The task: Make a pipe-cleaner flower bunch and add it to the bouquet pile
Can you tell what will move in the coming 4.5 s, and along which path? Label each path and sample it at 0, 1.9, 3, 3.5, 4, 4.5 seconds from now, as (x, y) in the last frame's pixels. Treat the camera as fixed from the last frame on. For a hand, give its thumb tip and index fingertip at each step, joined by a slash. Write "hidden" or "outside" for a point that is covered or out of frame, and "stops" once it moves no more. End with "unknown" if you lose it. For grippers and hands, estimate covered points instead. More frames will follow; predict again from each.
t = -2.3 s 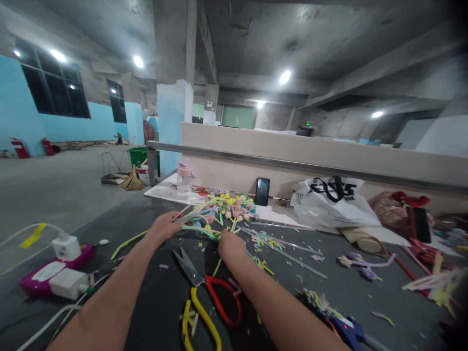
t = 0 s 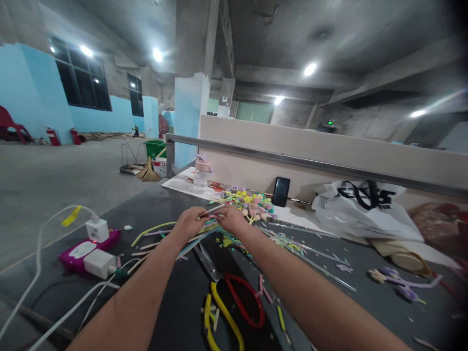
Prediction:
pink pipe-cleaner flower: hidden (288, 259) outside outside outside outside
blue pipe-cleaner flower: hidden hidden (244, 255) (224, 249) (198, 237) (226, 271)
yellow pipe-cleaner flower: hidden hidden (318, 340) (286, 304) (285, 291) (271, 290)
bundle of pastel pipe cleaners: (199, 232) hidden (168, 276) stops
right hand: (219, 217)/(216, 216) (256, 229)/(257, 226) outside/(304, 340) (273, 318)/(263, 294) (271, 288)/(271, 292) (307, 287)/(309, 283)

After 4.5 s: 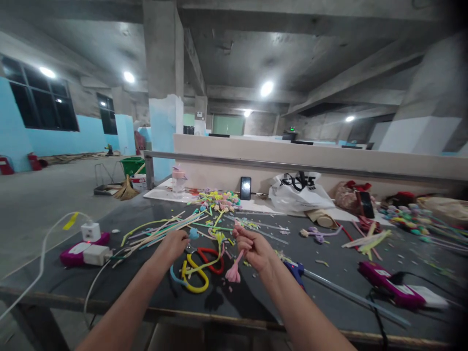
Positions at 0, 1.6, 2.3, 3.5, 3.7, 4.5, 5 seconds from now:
pink pipe-cleaner flower: (233, 274) (157, 268) (214, 261) (209, 262) (191, 253) (158, 264) (155, 262)
yellow pipe-cleaner flower: (219, 237) (219, 229) (198, 255) (210, 248) (210, 250) (213, 253) (213, 253)
left hand: (188, 239)/(187, 245) (164, 279)/(170, 278) (207, 271)/(203, 276) (205, 276)/(202, 282) (194, 272)/(191, 274) (155, 275)/(154, 283) (151, 278)/(153, 276)
right hand: (239, 231)/(239, 227) (218, 230)/(216, 232) (202, 272)/(205, 277) (217, 262)/(218, 265) (219, 259)/(219, 261) (206, 235)/(209, 232) (208, 237)/(210, 234)

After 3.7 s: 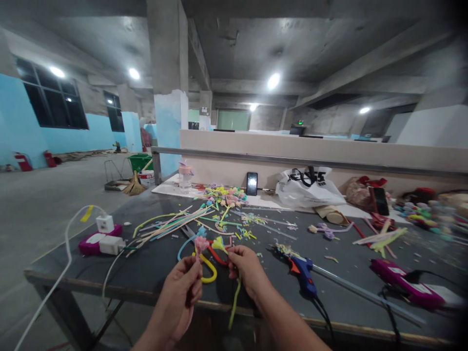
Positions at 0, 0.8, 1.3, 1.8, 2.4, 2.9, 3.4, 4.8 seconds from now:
pink pipe-cleaner flower: (200, 246) (170, 255) (167, 253) (171, 254) (171, 255) (171, 256) (170, 256) (173, 261)
long yellow-green pipe cleaner: (156, 218) (156, 218) (156, 218) (156, 218) (156, 218) (156, 218) (156, 218) (164, 192)
left hand: (204, 263)/(201, 265) (167, 264)/(167, 272) (164, 267)/(165, 266) (167, 269)/(168, 268) (168, 269)/(167, 269) (166, 271)/(167, 271) (168, 270)/(168, 270) (164, 267)/(168, 277)
right hand: (227, 252)/(228, 254) (214, 230)/(217, 226) (215, 231)/(218, 228) (217, 231)/(219, 228) (225, 223)/(228, 219) unknown

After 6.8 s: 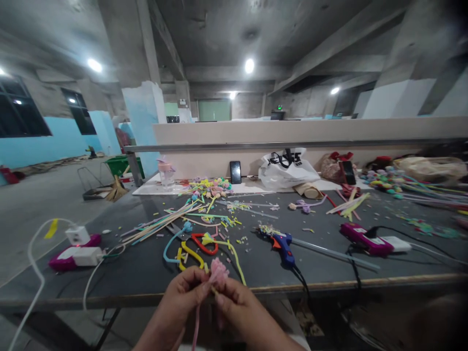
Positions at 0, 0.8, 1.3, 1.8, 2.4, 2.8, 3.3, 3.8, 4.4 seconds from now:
pink pipe-cleaner flower: (218, 273) (216, 267) (215, 266) (199, 260) (216, 271) (212, 275) (203, 295) (210, 307) (220, 326)
long yellow-green pipe cleaner: (215, 292) (200, 279) (195, 280) (195, 289) (196, 284) (246, 256) (228, 239) (218, 244) (217, 230)
left hand: (213, 283)/(207, 287) (206, 275)/(203, 279) (207, 276)/(205, 275) (200, 270)/(201, 273) (206, 282)/(214, 281) (210, 286)/(209, 294) (206, 301)/(205, 311) unknown
right hand: (211, 298)/(207, 297) (212, 284)/(211, 286) (212, 286)/(210, 286) (206, 291)/(210, 292) (221, 279)/(216, 282) (219, 285)/(217, 288) (218, 292)/(214, 295) (218, 302)/(214, 302) (211, 295)/(206, 308)

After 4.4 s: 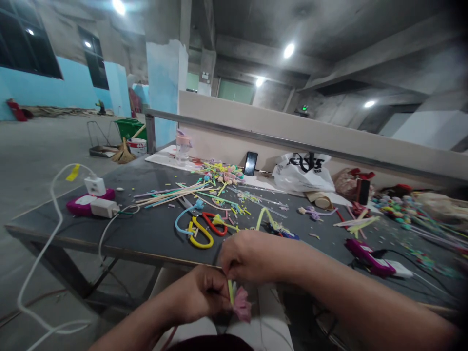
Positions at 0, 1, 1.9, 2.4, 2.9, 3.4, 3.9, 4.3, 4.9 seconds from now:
pink pipe-cleaner flower: (241, 303) (249, 304) (238, 256) (239, 250) (236, 245) (237, 242) (232, 254) (235, 257) (236, 262)
long yellow-green pipe cleaner: (261, 216) (239, 294) (231, 263) (236, 315) (241, 316) (236, 310) (247, 310) (247, 323) (250, 326)
left hand: (228, 308)/(219, 316) (227, 304)/(233, 321) (226, 262)/(226, 277) (227, 263)/(231, 271) (224, 261)/(231, 262) (229, 251)/(231, 264) (234, 262)/(227, 282) (225, 270)/(222, 286) (222, 275)/(223, 286)
right hand: (237, 275)/(232, 285) (246, 280)/(246, 289) (232, 274)/(234, 274) (237, 261)/(242, 267) (234, 256)/(240, 261) (237, 250)/(238, 255) (233, 265)/(234, 267) (235, 265)/(243, 277) (232, 271)/(238, 275)

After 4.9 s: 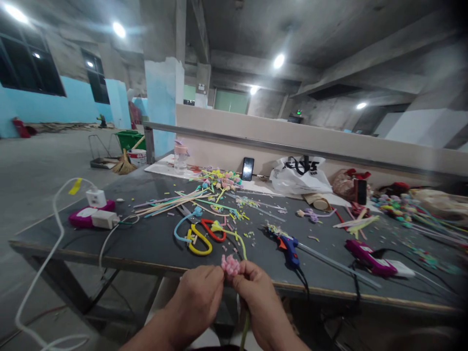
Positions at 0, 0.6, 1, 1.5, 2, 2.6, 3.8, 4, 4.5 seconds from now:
pink pipe-cleaner flower: (231, 266) (231, 260) (231, 259) (228, 259) (239, 293) (241, 261) (243, 267) stops
long yellow-green pipe cleaner: (245, 330) (238, 320) (248, 328) (301, 315) (255, 218) (317, 312) (271, 328) (299, 325) (214, 235)
left hand: (218, 280)/(219, 291) (229, 267)/(225, 281) (221, 271)/(220, 285) (216, 275)/(217, 288) (232, 295)/(224, 316) (237, 273)/(232, 287) (229, 281)/(235, 282) (227, 283)/(232, 281) (231, 273)/(233, 280)
right hand: (227, 275)/(233, 279) (231, 268)/(233, 273) (227, 271)/(228, 279) (234, 285)/(227, 290) (235, 279)/(225, 276) (262, 293)/(253, 280) (238, 272)/(238, 279) (237, 269)/(236, 278) (235, 273)/(233, 268)

